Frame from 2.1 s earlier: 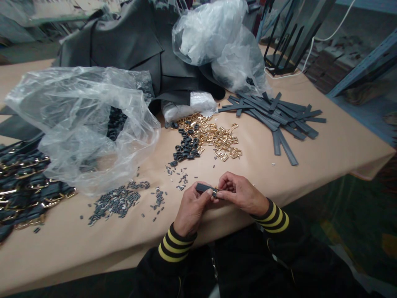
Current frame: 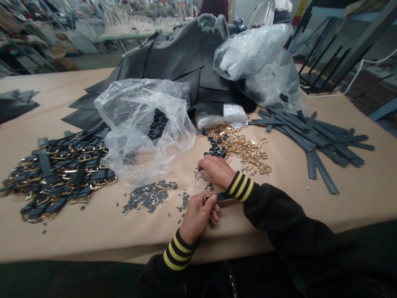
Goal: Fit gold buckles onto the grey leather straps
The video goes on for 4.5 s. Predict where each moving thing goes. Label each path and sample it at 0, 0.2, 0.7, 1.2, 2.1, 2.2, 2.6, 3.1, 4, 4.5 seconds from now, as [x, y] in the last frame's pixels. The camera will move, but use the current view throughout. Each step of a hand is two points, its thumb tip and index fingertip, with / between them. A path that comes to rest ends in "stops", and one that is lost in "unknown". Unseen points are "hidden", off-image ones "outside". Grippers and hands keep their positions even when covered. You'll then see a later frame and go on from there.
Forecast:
grey leather strap: [223, 196] [220, 196] [231, 187] [241, 181] [248, 179] [245, 180] [237, 175] [243, 187] stops
gold buckle: [207, 199] [206, 197] [208, 195] [217, 194] [223, 196] [223, 196] [215, 192] [222, 201] [224, 203] [226, 204]
small grey leather loop: hidden hidden [232, 194] [233, 195] [237, 195] [237, 196] [240, 200] [239, 197] [236, 198] [231, 201]
left hand: [218, 195]/[218, 207] [218, 195]/[217, 206] [219, 193]/[219, 201] [229, 192]/[229, 193] [234, 193]/[235, 192] [236, 194]/[235, 194] [227, 191]/[228, 196] [235, 201]/[233, 207] [234, 204]/[235, 207] [239, 206]/[238, 197]
right hand: [203, 169]/[202, 169] [202, 170]/[199, 171] [231, 195]/[231, 194] [230, 200]/[238, 197] [235, 201]/[236, 198] [235, 200]/[234, 198] [240, 200]/[239, 198] [242, 198]/[241, 197] [240, 201]/[237, 198] [234, 204]/[235, 204]

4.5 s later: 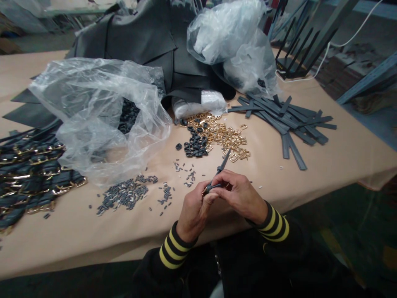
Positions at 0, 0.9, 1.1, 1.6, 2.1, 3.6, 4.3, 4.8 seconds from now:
grey leather strap: [220, 171] [222, 195] [222, 194] [222, 190] [223, 194] [218, 197] hidden hidden
small grey leather loop: [210, 188] [219, 196] [219, 194] [220, 190] [219, 195] [215, 197] hidden hidden
left hand: [216, 192]/[217, 184] [216, 196]/[215, 202] [216, 196]/[215, 201] [216, 194]/[215, 196] [216, 196]/[216, 201] [213, 198]/[213, 196] unknown
right hand: [212, 191]/[213, 191] [228, 197]/[230, 205] [225, 197]/[230, 204] [224, 195]/[231, 200] [222, 200]/[232, 203] [215, 195]/[222, 202] [253, 145]/[254, 144] [281, 126]/[280, 126]

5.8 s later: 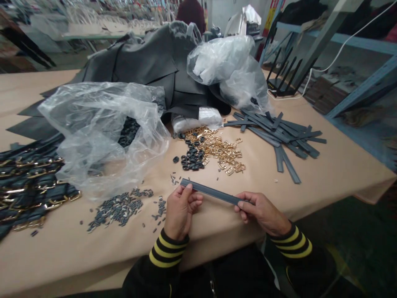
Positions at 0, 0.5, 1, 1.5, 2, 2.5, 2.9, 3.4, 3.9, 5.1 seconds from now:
grey leather strap: [213, 193] [216, 191] [221, 209] [215, 206] [212, 205] [215, 198] [219, 201] [210, 196] [211, 203] [213, 203]
small grey leather loop: [176, 159] [176, 159] [176, 159] [176, 159] [176, 159] [176, 159] [177, 161] [188, 183] [203, 194] [211, 201]
left hand: [194, 187]/[191, 189] [191, 189]/[187, 189] [202, 200]/[198, 203] [203, 203]/[209, 204] [213, 210]/[214, 203] [204, 202]/[208, 202] [180, 160]/[179, 162] [189, 185]/[188, 186] [203, 199]/[205, 192] [207, 202]/[207, 199]
right hand: [237, 204]/[235, 204] [244, 196]/[245, 201] [238, 214]/[234, 223] [216, 212]/[213, 214] [212, 212]/[209, 211] [215, 201]/[214, 205] [215, 195]/[217, 206] [210, 196]/[210, 203] [212, 201]/[212, 209] [215, 205]/[214, 211]

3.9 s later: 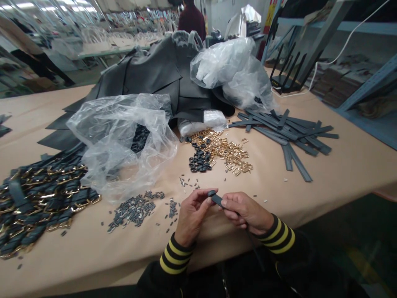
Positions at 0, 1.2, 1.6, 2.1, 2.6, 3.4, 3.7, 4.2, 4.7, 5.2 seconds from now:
grey leather strap: [220, 203] [222, 203] [224, 205] [258, 181] [262, 181] [234, 190] [227, 193] [231, 207] [225, 198] [224, 200]
small grey leather loop: [212, 194] [220, 201] [221, 205] hidden hidden hidden hidden hidden hidden hidden
gold buckle: hidden hidden hidden [231, 171] [235, 170] [226, 194] [226, 194] [218, 199] [229, 201] [226, 203]
left hand: [212, 199]/[214, 192] [217, 202]/[216, 198] [221, 205]/[222, 211] [236, 175]/[236, 174] [236, 171]/[237, 174] [226, 195]/[227, 196] [226, 196]/[226, 194] [219, 196]/[220, 197] [230, 200]/[227, 202] [223, 200]/[223, 204]
right hand: [221, 201]/[222, 209] [224, 204]/[224, 211] [224, 206]/[225, 210] [257, 180]/[255, 184] [254, 181]/[255, 183] [228, 199]/[228, 202] [231, 194]/[229, 197] [238, 210]/[233, 208] [229, 204]/[232, 205] [229, 206]/[230, 207]

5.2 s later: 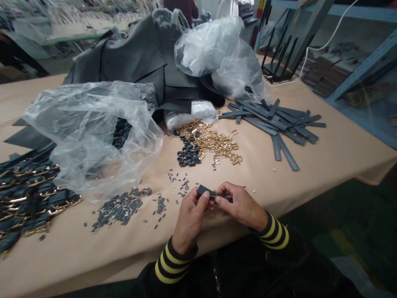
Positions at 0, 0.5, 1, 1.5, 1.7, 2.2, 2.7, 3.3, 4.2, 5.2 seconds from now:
grey leather strap: [211, 194] [211, 195] [211, 195] [211, 194] [211, 195] [209, 196] [211, 199] [215, 205] [205, 189] [208, 179]
gold buckle: [213, 196] [215, 198] [214, 200] [214, 197] [215, 200] [215, 199] [210, 201] [204, 203] [185, 193] [184, 191]
left hand: [210, 194]/[210, 198] [213, 196]/[212, 199] [213, 198]/[211, 200] [214, 197]/[211, 199] [213, 198]/[210, 200] [214, 198]/[211, 199] [203, 198]/[215, 198] [210, 205]/[207, 209] [195, 188]/[195, 196] [194, 187]/[195, 195]
right hand: [216, 199]/[217, 200] [218, 201]/[218, 202] [217, 203]/[220, 204] [217, 199]/[219, 197] [218, 202]/[216, 197] [218, 201]/[218, 198] [214, 199]/[224, 194] [217, 210]/[219, 209] [198, 177]/[198, 180] [207, 187]/[203, 189]

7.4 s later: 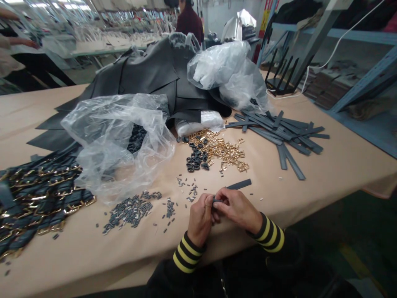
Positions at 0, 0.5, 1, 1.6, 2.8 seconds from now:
grey leather strap: [233, 189] [223, 197] [226, 202] [224, 203] [221, 203]
small grey leather loop: [215, 199] [218, 199] [223, 203] stops
left hand: [211, 196]/[216, 203] [218, 200]/[216, 203] [218, 198]/[216, 204] [217, 196]/[215, 202] [218, 203]/[217, 207]
right hand: [216, 204]/[218, 206] [228, 190]/[225, 190] [228, 208]/[234, 213] [224, 206]/[230, 215] [223, 206]/[230, 214]

